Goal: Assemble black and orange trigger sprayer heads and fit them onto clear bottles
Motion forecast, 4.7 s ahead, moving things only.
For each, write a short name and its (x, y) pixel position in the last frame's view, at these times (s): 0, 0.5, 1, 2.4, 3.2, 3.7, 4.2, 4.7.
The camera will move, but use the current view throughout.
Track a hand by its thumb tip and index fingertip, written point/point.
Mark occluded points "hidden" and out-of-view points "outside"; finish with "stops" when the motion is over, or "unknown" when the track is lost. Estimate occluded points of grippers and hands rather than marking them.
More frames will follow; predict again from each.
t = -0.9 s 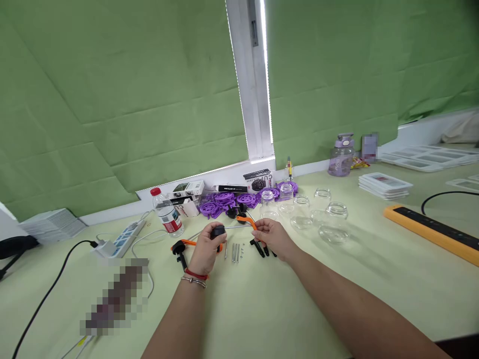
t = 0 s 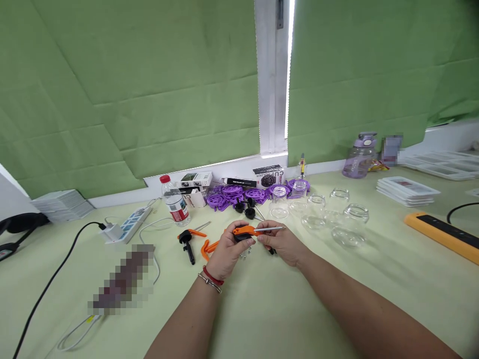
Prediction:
orange trigger lever: (245, 230) (242, 230) (228, 223) (231, 224) (245, 233) (254, 238) (245, 229) (237, 223)
black sprayer head with metal tube: (241, 235) (234, 237) (224, 231) (226, 233) (240, 241) (247, 246) (246, 243) (231, 231)
small metal spring: hidden hidden hidden hidden (252, 213) (246, 229) hidden hidden
left hand: (252, 240)/(248, 225) (228, 221)/(240, 224) (217, 219)/(226, 224) (219, 221)/(228, 228) (235, 225)/(246, 231) (244, 229)/(254, 239) (242, 228)/(249, 236) (227, 226)/(231, 224)
right hand: (258, 237)/(258, 232) (252, 239)/(252, 234) (244, 260)/(247, 265) (239, 264)/(241, 267) (256, 217)/(254, 216) (248, 224)/(248, 224) (248, 249)/(241, 242) (272, 232)/(275, 236)

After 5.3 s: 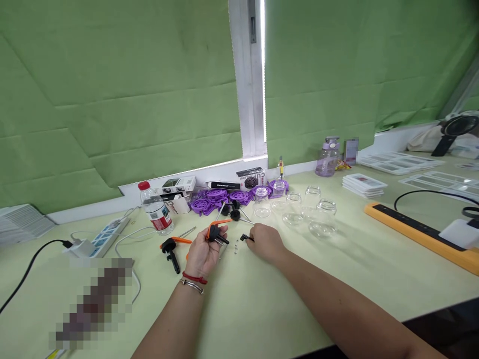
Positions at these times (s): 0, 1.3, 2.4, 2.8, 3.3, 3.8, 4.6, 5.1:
orange trigger lever: (217, 223) (221, 220) (219, 235) hidden hidden hidden (212, 241) (211, 242)
black sprayer head with metal tube: (214, 232) (217, 233) (219, 224) (224, 226) (229, 232) (220, 231) (206, 229) (207, 233)
black plastic handle: (247, 238) (236, 240) (238, 243) (240, 247) (241, 249) (240, 250) (218, 238) (216, 238)
left hand: (210, 230)/(216, 226) (211, 231)/(216, 226) (244, 253)/(221, 217) (248, 258)/(224, 217) (251, 258)/(231, 219) (247, 256)/(233, 220) (228, 240)/(206, 216) (227, 237)/(206, 221)
right hand: (248, 240)/(252, 242) (238, 243)/(240, 247) (235, 240)/(240, 249) (235, 241)/(239, 252) (235, 242)/(239, 253) (235, 243)/(236, 254) (244, 231)/(242, 231) (238, 252)/(236, 258)

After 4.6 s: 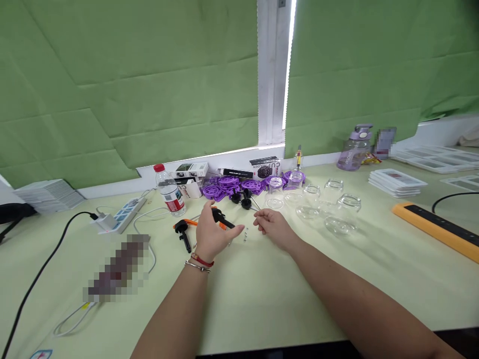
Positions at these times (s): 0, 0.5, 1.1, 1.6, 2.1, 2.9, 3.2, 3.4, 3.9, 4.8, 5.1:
orange trigger lever: (222, 226) (222, 227) (221, 242) (229, 261) stops
black sprayer head with metal tube: (217, 214) (217, 218) (229, 230) (244, 252) (245, 255) stops
left hand: (239, 227)/(217, 201) (237, 224)/(217, 207) (232, 220)/(228, 216) (249, 230)/(252, 240) (251, 232)/(254, 247) (252, 233)/(253, 249) stops
right hand: (255, 220)/(252, 220) (247, 239)/(245, 245) (246, 240)/(246, 244) (252, 234)/(250, 239) (250, 240)/(248, 246) (249, 242)/(248, 247) (250, 243)/(248, 248) (250, 243)/(249, 248) (248, 244)/(250, 248) (248, 251)/(248, 250) (248, 252)/(246, 250)

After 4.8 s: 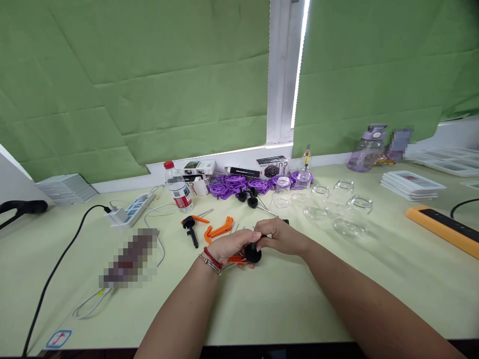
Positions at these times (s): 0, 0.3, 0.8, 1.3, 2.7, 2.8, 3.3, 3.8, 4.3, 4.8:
orange trigger lever: (237, 259) (236, 259) (236, 259) (236, 259) (237, 259) (237, 259) (243, 243) (245, 227) (243, 210) (202, 219)
black sprayer head with metal tube: (253, 253) (253, 253) (252, 252) (251, 251) (251, 251) (251, 251) (247, 225) (250, 217) (235, 216) (189, 217)
black plastic handle: hidden hidden hidden hidden hidden hidden (235, 219) (251, 246) (247, 234) hidden
left hand: (261, 233)/(260, 249) (260, 233)/(261, 249) (260, 233)/(262, 249) (257, 230)/(262, 245) (250, 223)/(259, 245) (250, 223)/(259, 245) (228, 209)/(253, 216) (254, 235)/(254, 209) (246, 221)/(237, 206) (194, 218)/(191, 216)
right hand: (255, 248)/(254, 247) (254, 249)/(253, 247) (256, 255)/(259, 245) (257, 258)/(263, 245) (254, 246)/(257, 242) (254, 246)/(257, 242) (255, 230)/(259, 237) (249, 238)/(252, 244) (249, 243)/(254, 244) (263, 221)/(262, 218)

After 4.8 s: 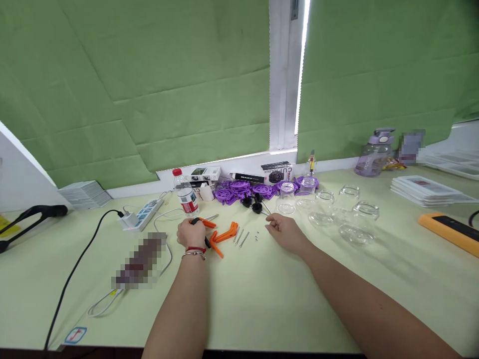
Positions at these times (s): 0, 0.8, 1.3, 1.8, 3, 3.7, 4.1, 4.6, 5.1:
black sprayer head with metal tube: (196, 221) hidden hidden hidden hidden (205, 226) stops
second orange trigger lever: (228, 233) (228, 233) (228, 233) (228, 233) (230, 225) (234, 232) (246, 209) (266, 207) (269, 202)
second black sprayer head with metal tube: (257, 207) (257, 207) (257, 207) (260, 208) (245, 209) (236, 222) (238, 224) (246, 229) (235, 222)
left hand: (201, 222)/(198, 220) (216, 222)/(216, 217) (216, 222)/(218, 223) (218, 227)/(218, 231) (228, 231)/(227, 234) (227, 211)/(239, 219) (251, 230)/(246, 219) (259, 234)/(255, 222) (247, 227)/(242, 216)
right hand: (268, 226)/(266, 223) (284, 214)/(282, 211) (277, 219)/(278, 229) (283, 220)/(277, 225) (275, 217)/(269, 217) (269, 221)/(263, 224) (263, 220)/(263, 217) (262, 224)/(261, 224) (276, 214)/(269, 214)

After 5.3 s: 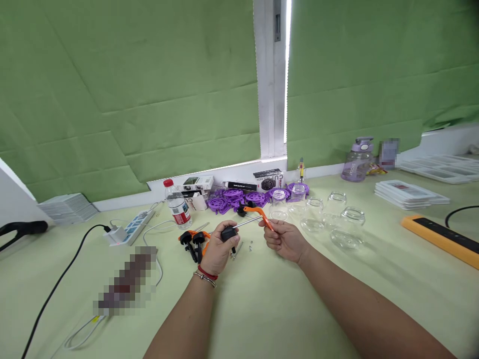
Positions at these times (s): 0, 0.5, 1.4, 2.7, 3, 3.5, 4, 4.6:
second orange trigger lever: (260, 212) (251, 226) (230, 225) (232, 227) (253, 243) (248, 248) (245, 236) (232, 225)
second black sprayer head with metal tube: (228, 233) (234, 234) (223, 233) (227, 236) (248, 252) (249, 257) (239, 244) (228, 234)
second small metal spring: (237, 249) (237, 249) (237, 249) (237, 249) (254, 232) hidden hidden hidden
left hand: (240, 236)/(235, 225) (241, 236)/(237, 223) (220, 224)/(222, 222) (223, 224)/(226, 222) (246, 237)/(253, 233) (246, 238)/(256, 244) (238, 230)/(245, 230) (224, 227)/(228, 223)
right hand: (269, 226)/(262, 226) (262, 232)/(256, 236) (269, 224)/(267, 226) (245, 249)/(236, 251) (261, 232)/(259, 225) (252, 241)/(245, 243) (260, 234)/(251, 225) (270, 236)/(264, 239)

